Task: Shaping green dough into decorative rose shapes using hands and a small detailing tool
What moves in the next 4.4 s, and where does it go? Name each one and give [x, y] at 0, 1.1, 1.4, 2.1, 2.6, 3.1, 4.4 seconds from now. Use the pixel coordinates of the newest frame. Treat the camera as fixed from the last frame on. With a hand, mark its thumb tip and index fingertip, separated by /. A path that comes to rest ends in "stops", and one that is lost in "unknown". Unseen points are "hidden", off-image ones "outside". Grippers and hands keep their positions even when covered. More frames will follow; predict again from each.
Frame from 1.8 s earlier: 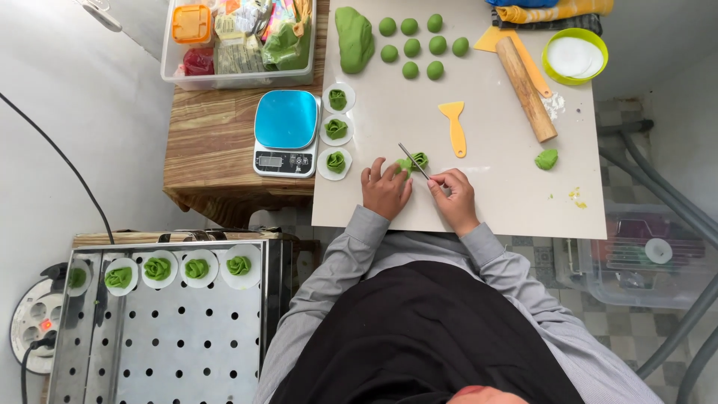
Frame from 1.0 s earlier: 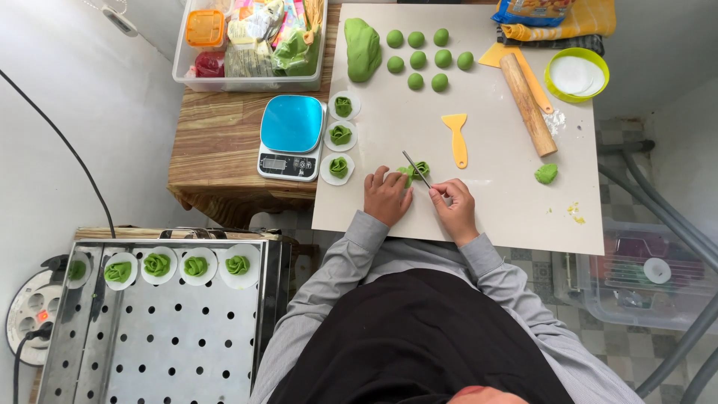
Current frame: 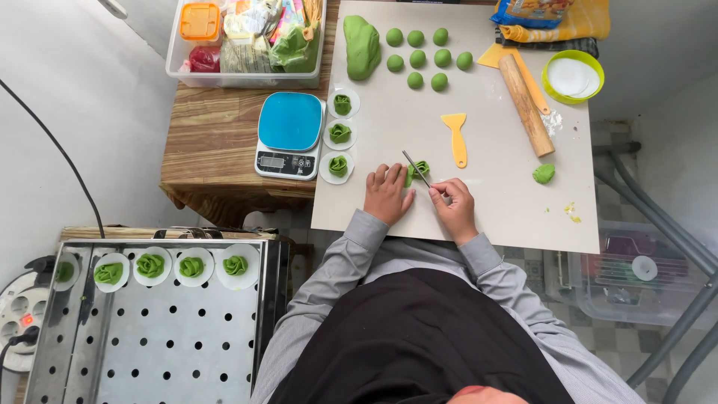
left hand: [413, 191]/[406, 167] [415, 193]/[406, 169] [413, 190]/[409, 177] [413, 190]/[410, 186] [414, 189]/[409, 186] [415, 190]/[410, 191] [418, 195]/[415, 185]

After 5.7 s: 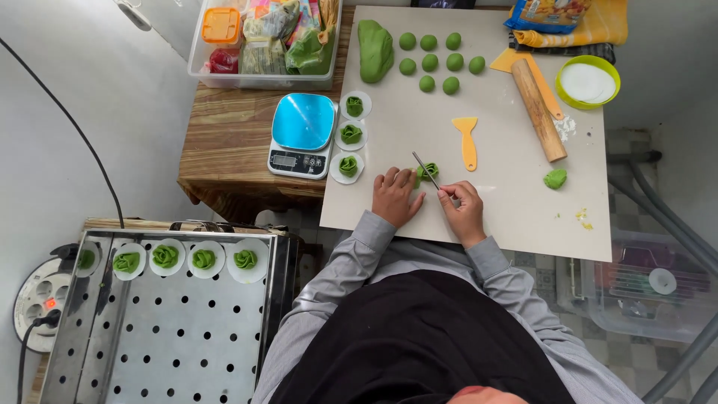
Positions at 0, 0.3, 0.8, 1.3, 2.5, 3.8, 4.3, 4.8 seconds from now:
thin metal stick: [435, 184] [438, 183] [508, 159] stops
small yellow plastic scraper: [467, 140] [467, 140] [467, 140] [467, 140] [416, 212] [407, 161] [447, 152] [484, 157]
left hand: [423, 193]/[416, 173] [424, 194]/[413, 167] [426, 195]/[413, 166] [419, 191]/[414, 183] [386, 180]/[385, 162] [386, 182]/[387, 169] [418, 183]/[418, 171] [416, 180]/[422, 167]
right hand: [439, 191]/[440, 190] [442, 190]/[444, 189] [509, 166]/[512, 165] [459, 182]/[465, 177] [410, 227]/[405, 225] [399, 159]/[402, 157] [459, 133]/[459, 143] [517, 142]/[506, 149]

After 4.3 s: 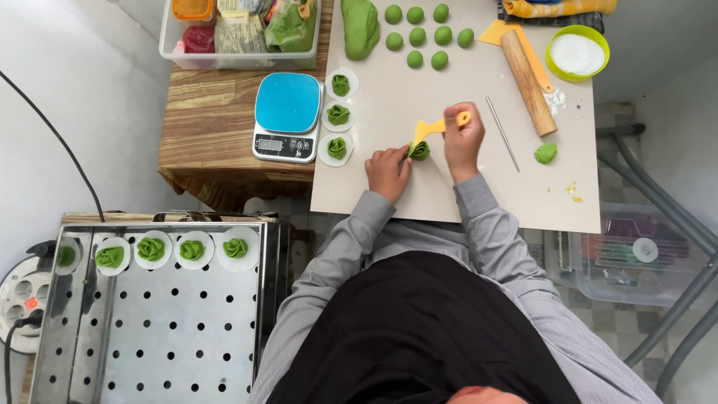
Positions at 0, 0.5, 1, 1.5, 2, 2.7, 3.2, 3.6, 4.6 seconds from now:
thin metal stick: [503, 134] [503, 134] [503, 134] [503, 134] [503, 134] [503, 134] [503, 134] [503, 134] [479, 143]
small yellow plastic scraper: [438, 127] [472, 133] [472, 133] [448, 135] [439, 137] [445, 126] [447, 122] [438, 126] [435, 127]
right hand: [449, 106]/[449, 117] [507, 115]/[496, 122] [506, 114]/[494, 122] [479, 127]/[467, 124] [466, 131]/[456, 126] [465, 123]/[460, 118] [459, 126]/[464, 116] [449, 132]/[455, 124] [475, 171]/[462, 159]

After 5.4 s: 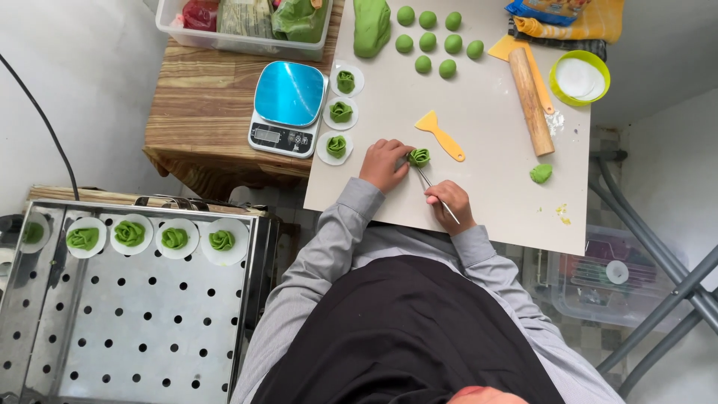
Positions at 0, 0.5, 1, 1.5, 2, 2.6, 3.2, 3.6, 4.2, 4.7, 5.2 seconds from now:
thin metal stick: [439, 196] [439, 195] [464, 166] [457, 111] [453, 111] stops
right hand: [422, 200]/[425, 194] [423, 199]/[427, 195] [463, 167]/[455, 161] [464, 106]/[449, 116] [460, 104]/[446, 116] [462, 103]/[448, 113] [461, 106]/[447, 116] [459, 106]/[445, 116] [462, 104]/[447, 115] [460, 101]/[448, 112] [450, 101]/[443, 114]

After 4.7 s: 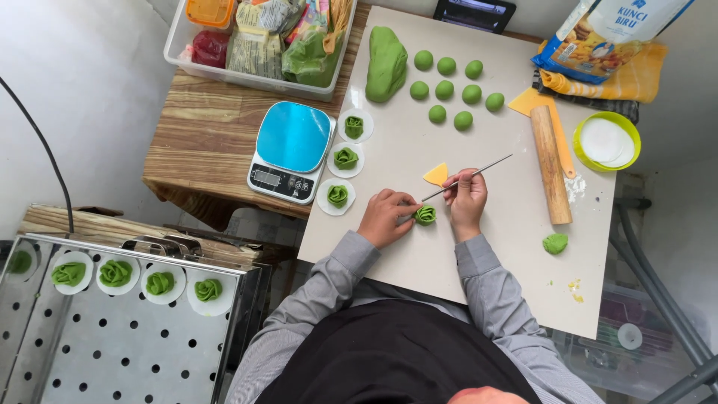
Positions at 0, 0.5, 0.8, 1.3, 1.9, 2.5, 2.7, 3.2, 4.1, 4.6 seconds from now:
left hand: [412, 220]/[419, 207] [413, 221]/[420, 209] [415, 220]/[421, 207] [417, 218]/[423, 204] [410, 205]/[420, 204] [415, 207]/[421, 205] [416, 207]/[421, 205] [415, 208]/[420, 205] [418, 199]/[420, 206] [416, 195]/[419, 207]

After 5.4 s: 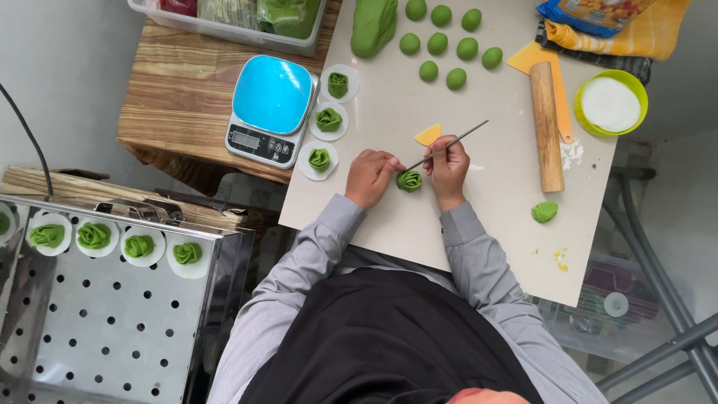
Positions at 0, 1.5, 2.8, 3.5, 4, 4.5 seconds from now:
thin metal stick: [444, 147] [455, 143] [453, 145] [488, 164] [500, 184] [496, 186]
left hand: [395, 157]/[401, 170] [403, 164]/[404, 170] [404, 169]/[407, 171] [391, 173]/[400, 159] [385, 171]/[399, 164] [384, 170]/[399, 165]
right hand: [441, 140]/[433, 151] [455, 134]/[442, 144] [456, 137]/[442, 144] [486, 160]/[481, 154] [495, 185]/[486, 177] [497, 193]/[487, 178]

